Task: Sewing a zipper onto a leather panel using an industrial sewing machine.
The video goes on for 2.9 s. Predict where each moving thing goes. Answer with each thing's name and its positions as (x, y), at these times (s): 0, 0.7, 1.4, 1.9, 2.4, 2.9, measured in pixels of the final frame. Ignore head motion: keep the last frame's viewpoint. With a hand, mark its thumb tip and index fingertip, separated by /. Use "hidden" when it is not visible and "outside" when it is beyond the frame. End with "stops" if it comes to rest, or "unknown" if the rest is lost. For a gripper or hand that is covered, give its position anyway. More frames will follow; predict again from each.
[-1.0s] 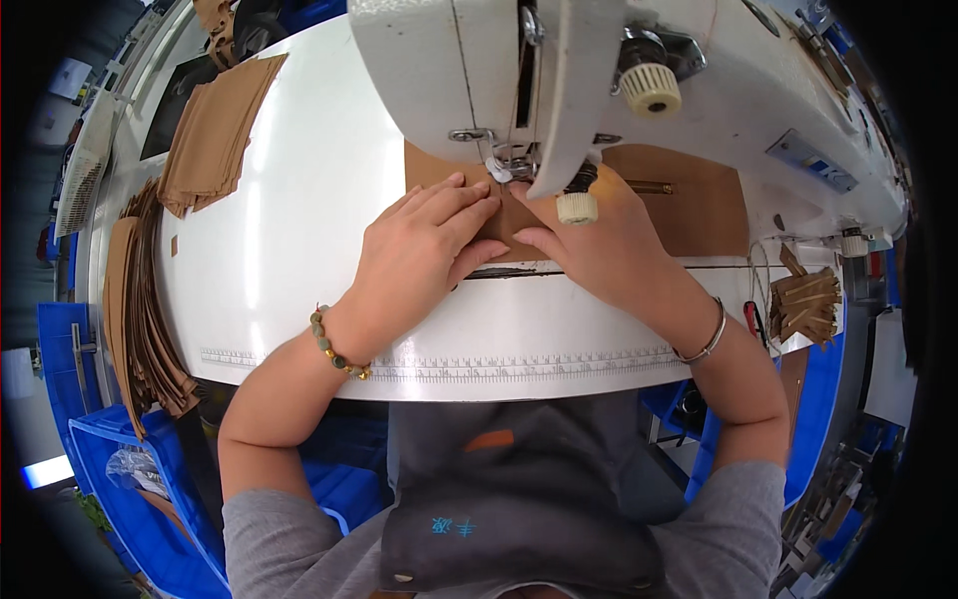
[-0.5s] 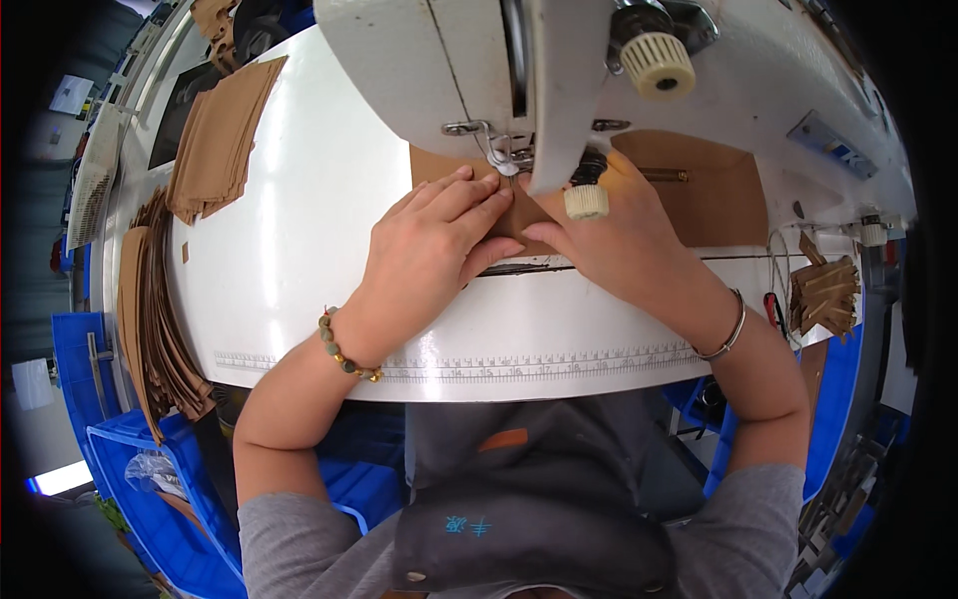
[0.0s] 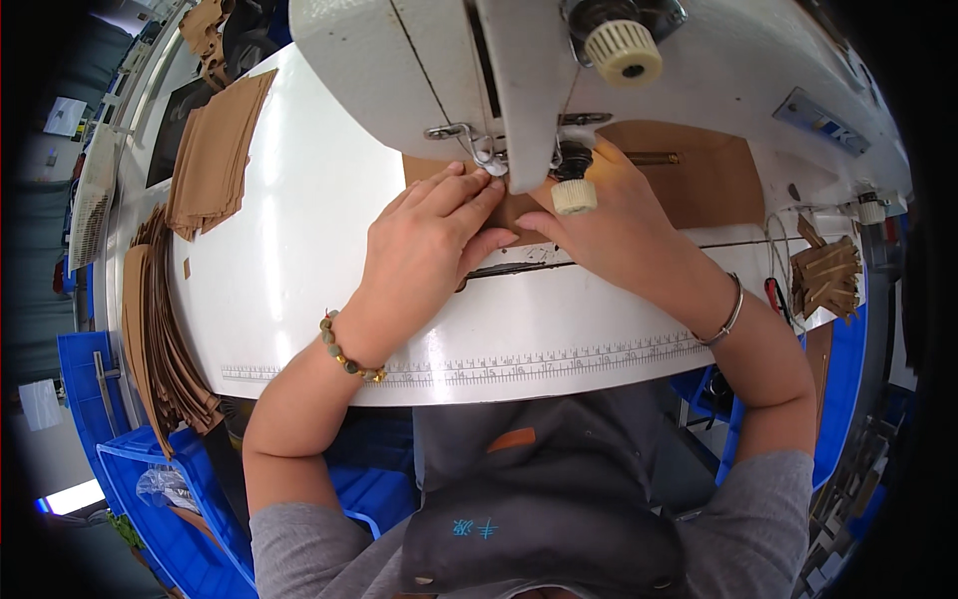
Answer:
brown leather panel with brass zipper: (590, 181) (591, 178) (576, 291) (567, 295) stops
left hand: (505, 240)/(493, 189) (502, 234)/(488, 192) (495, 245)/(486, 201) (494, 274)/(485, 204) (509, 287)/(499, 203) (509, 288)/(499, 204)
right hand: (522, 228)/(536, 188) (522, 222)/(539, 188) (555, 251)/(550, 220) (535, 270)/(535, 208) (533, 274)/(532, 210) (537, 266)/(538, 187)

